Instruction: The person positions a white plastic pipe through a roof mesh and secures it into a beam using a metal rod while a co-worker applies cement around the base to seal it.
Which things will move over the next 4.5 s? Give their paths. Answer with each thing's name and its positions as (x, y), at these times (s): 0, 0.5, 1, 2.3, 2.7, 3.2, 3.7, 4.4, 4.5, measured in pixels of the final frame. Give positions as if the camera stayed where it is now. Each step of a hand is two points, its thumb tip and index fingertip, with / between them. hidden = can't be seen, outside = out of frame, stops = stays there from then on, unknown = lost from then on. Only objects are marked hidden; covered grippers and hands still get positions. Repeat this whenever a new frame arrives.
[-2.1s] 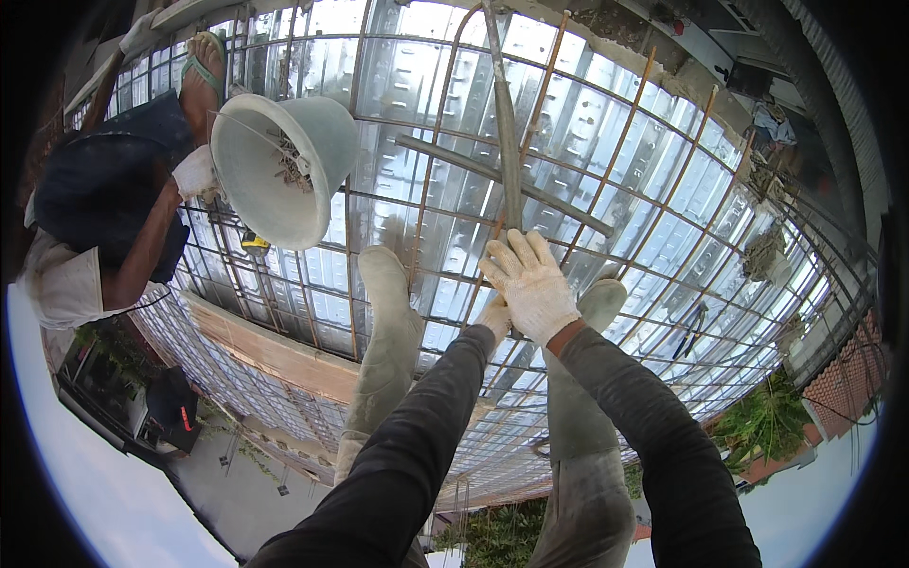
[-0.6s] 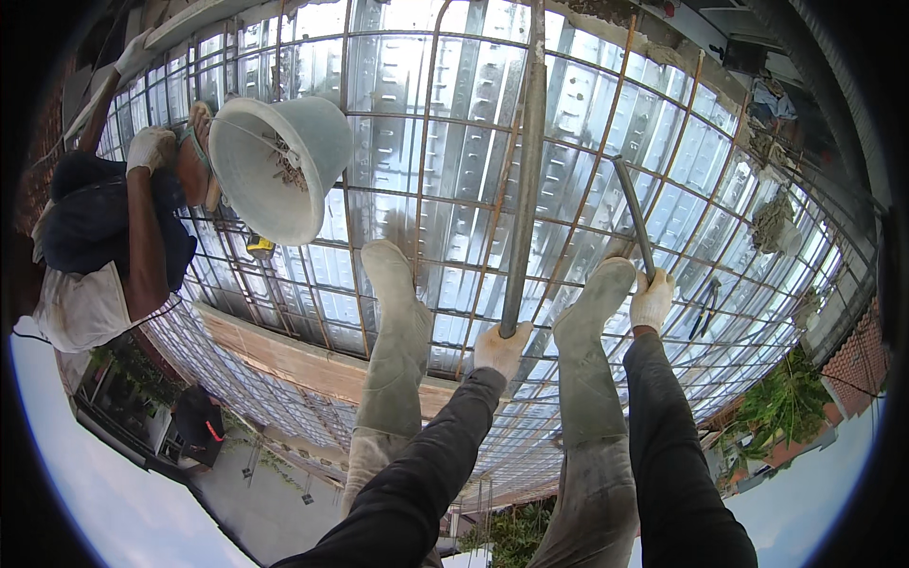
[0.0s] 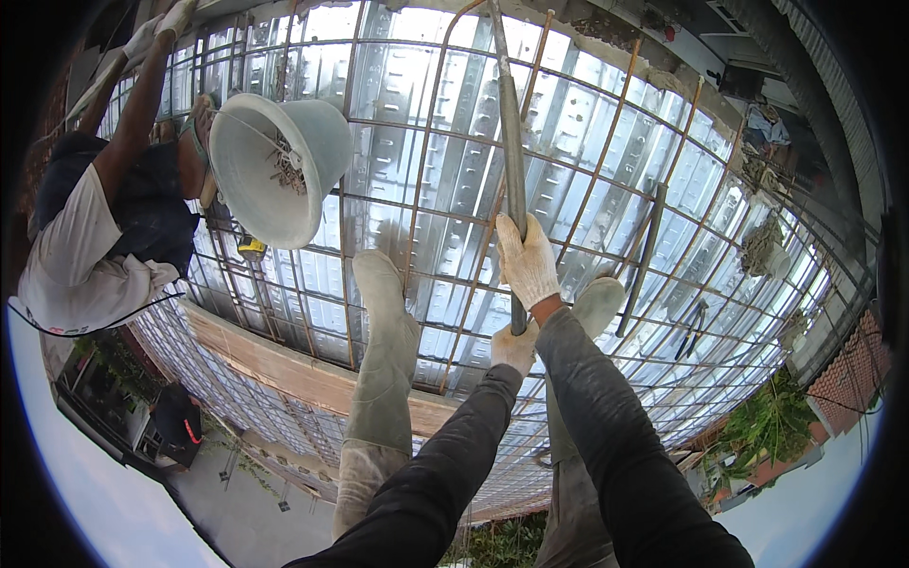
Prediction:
long metal rebar-bending bar: (514, 170) (519, 168) (612, 126) (643, 153) (645, 154) (644, 156) (619, 154) (531, 173) (533, 172)
left hand: (535, 320)/(534, 338) (553, 323)/(552, 325) (652, 159)/(647, 164) (654, 143)/(653, 144) (657, 136)/(655, 142) (654, 143)/(656, 149) (682, 236)/(679, 250) (552, 280)/(546, 292) (551, 278)/(544, 289)
right hand: (497, 223)/(505, 230) (510, 219)/(529, 224) (657, 203)/(665, 205) (688, 271)/(698, 276) (689, 269)/(700, 276) (686, 271)/(697, 278) (664, 281)/(675, 279) (511, 311)/(523, 313) (509, 307)/(522, 309)

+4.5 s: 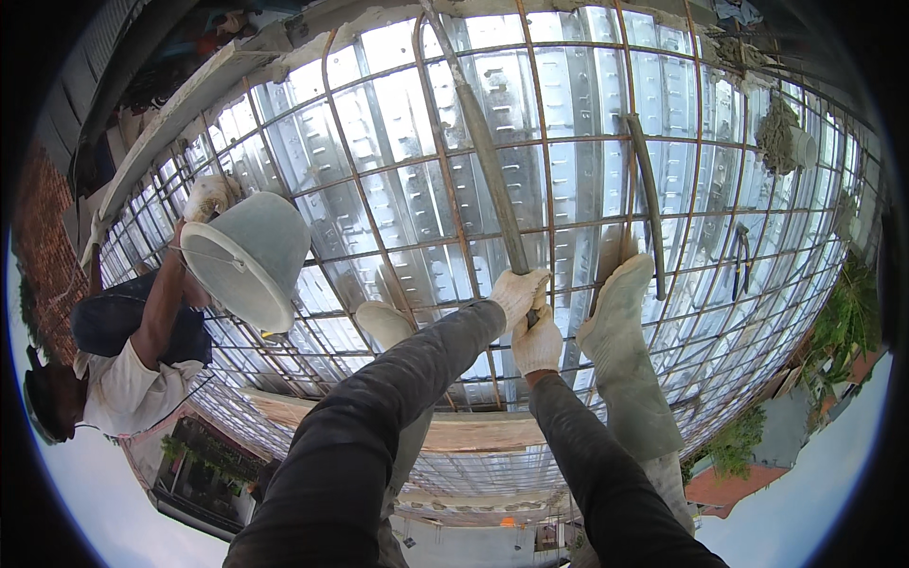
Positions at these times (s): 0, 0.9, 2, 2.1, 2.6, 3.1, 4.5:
long metal rebar-bending bar: (489, 165) (655, 104) (673, 102) (676, 105) (649, 107) (594, 161) (587, 187)
left hand: (549, 268)/(546, 283) (708, 128)/(704, 136) (707, 104)/(703, 112) (709, 108)/(706, 116) (713, 141)/(717, 161) (640, 212)/(637, 228) (616, 195)/(613, 214)
right hand: (519, 312)/(535, 308) (729, 226)/(743, 227) (735, 188)/(750, 187) (736, 192)/(751, 191) (717, 216)/(732, 216) (619, 282)/(634, 290) (629, 276)/(646, 266)

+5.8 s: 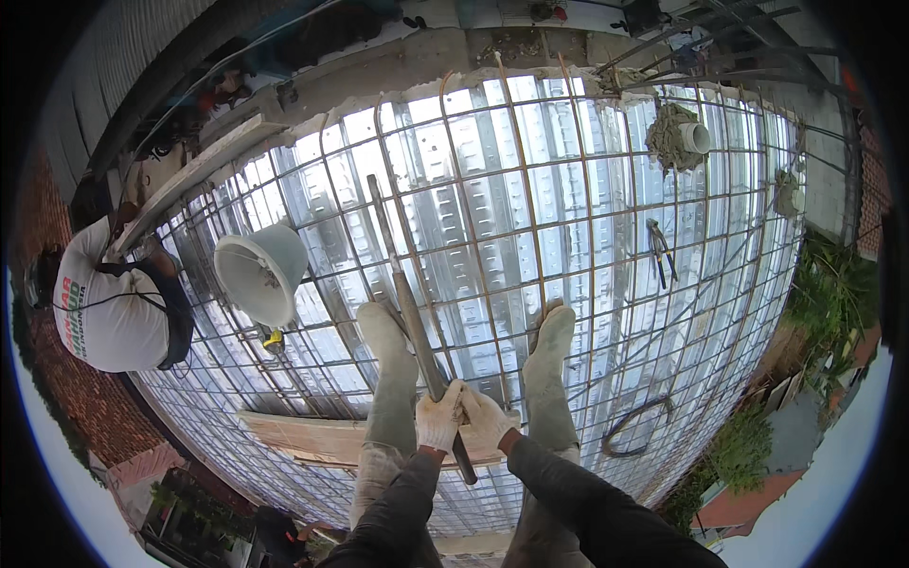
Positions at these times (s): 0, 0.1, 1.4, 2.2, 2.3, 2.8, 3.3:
long metal rebar-bending bar: (418, 334) (422, 332) (673, 456) (728, 416) (742, 400) (780, 301) (801, 234)
left hand: (458, 384)/(457, 391) (461, 383)/(463, 393) outside outside/(644, 559) outside/(652, 553) (757, 496)/(734, 488) (787, 408)/(771, 405)
right hand: (458, 393)/(451, 389) (463, 405)/(459, 394) (660, 518)/(672, 507) (725, 487)/(733, 475) (742, 473)/(751, 461) (817, 398)/(821, 389) (841, 303)/(843, 296)

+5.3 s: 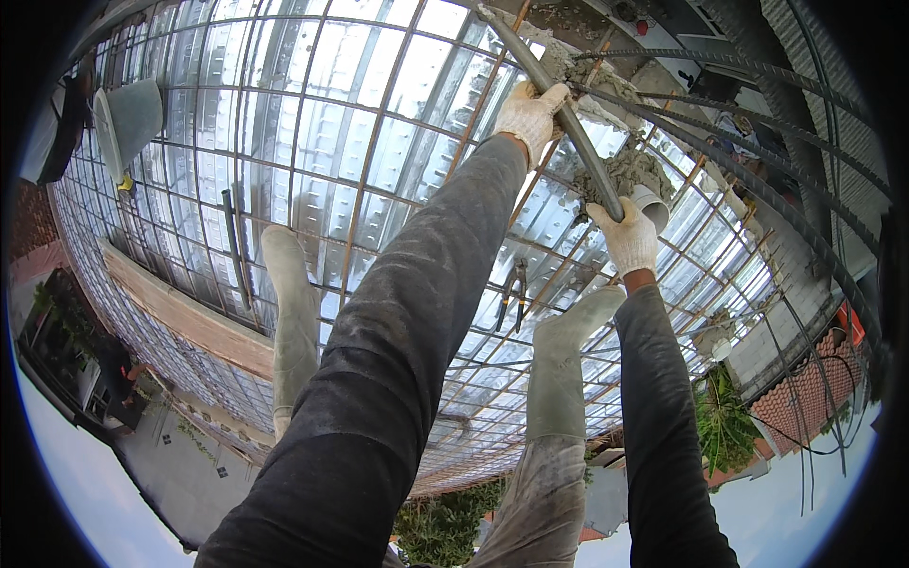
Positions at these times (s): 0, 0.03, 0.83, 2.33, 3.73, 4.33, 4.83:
long metal rebar-bending bar: (562, 111) (560, 111) (535, 136) (402, 135) (573, 150) (587, 152) (605, 154)
left hand: (564, 88)/(556, 92) (561, 88)/(554, 93) (538, 232)/(569, 236) (333, 234)/(344, 248) (595, 204)/(593, 206) (609, 186)/(607, 190) (629, 181)/(625, 184)
right hand: (589, 206)/(612, 213) (585, 207)/(607, 214) (556, 236)/(568, 235) (335, 231)/(344, 240) (569, 296)/(578, 298) (596, 271)/(606, 272) (618, 265)/(628, 277)

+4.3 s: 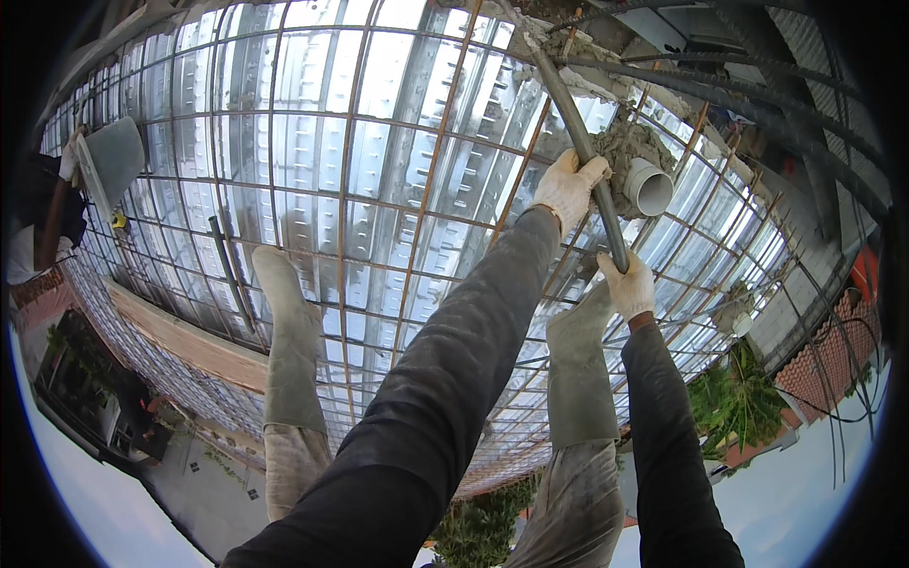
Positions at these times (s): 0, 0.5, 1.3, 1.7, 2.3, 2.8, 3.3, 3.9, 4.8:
long metal rebar-bending bar: (575, 131) (595, 130) (602, 137) (628, 145) (619, 147) (591, 133) (574, 150) (503, 167) (471, 170)
left hand: (604, 163)/(602, 168) (624, 154)/(621, 159) (629, 160)/(623, 162) (649, 160)/(647, 162) (642, 161)/(639, 162) (591, 225)/(612, 236) (587, 277)/(607, 277) (471, 285)/(491, 294) (423, 320)/(423, 306)
right hand: (601, 257)/(613, 256) (624, 247)/(637, 259) (633, 254)/(639, 266) (663, 296)/(691, 298) (656, 280)/(676, 283) (630, 264)/(650, 270) (580, 271)/(595, 279) (462, 278)/(473, 287) (422, 215)/(449, 218)

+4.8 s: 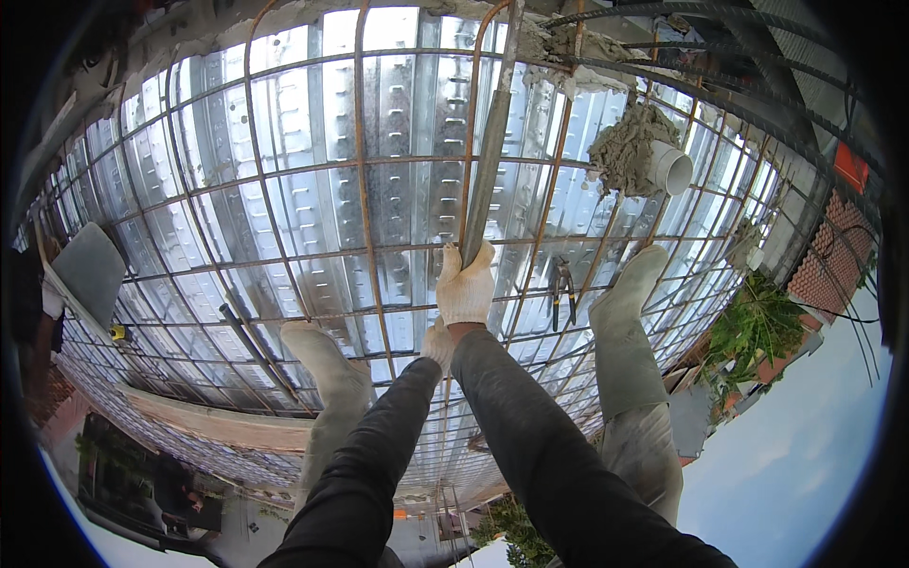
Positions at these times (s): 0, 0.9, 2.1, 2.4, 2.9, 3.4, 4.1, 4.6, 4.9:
long metal rebar-bending bar: (484, 182) (492, 189) (493, 167) (461, 160) (397, 184) (366, 182) (446, 170) (520, 261) (558, 365)
left hand: (469, 341)/(463, 326) (436, 340)/(447, 353) (557, 312)/(551, 303) (541, 317)/(543, 307) (397, 335)/(399, 333) (327, 328)/(333, 328) (443, 335)/(472, 357) (457, 461)/(442, 447) (460, 556)/(416, 534)
right hand: (461, 247)/(486, 242) (448, 257)/(463, 267) (496, 233)/(519, 235) (487, 238)/(513, 239) (367, 247)/(394, 252) (305, 246)/(332, 251) (425, 258)/(441, 263) (525, 362)/(546, 362) (563, 442)/(579, 436)

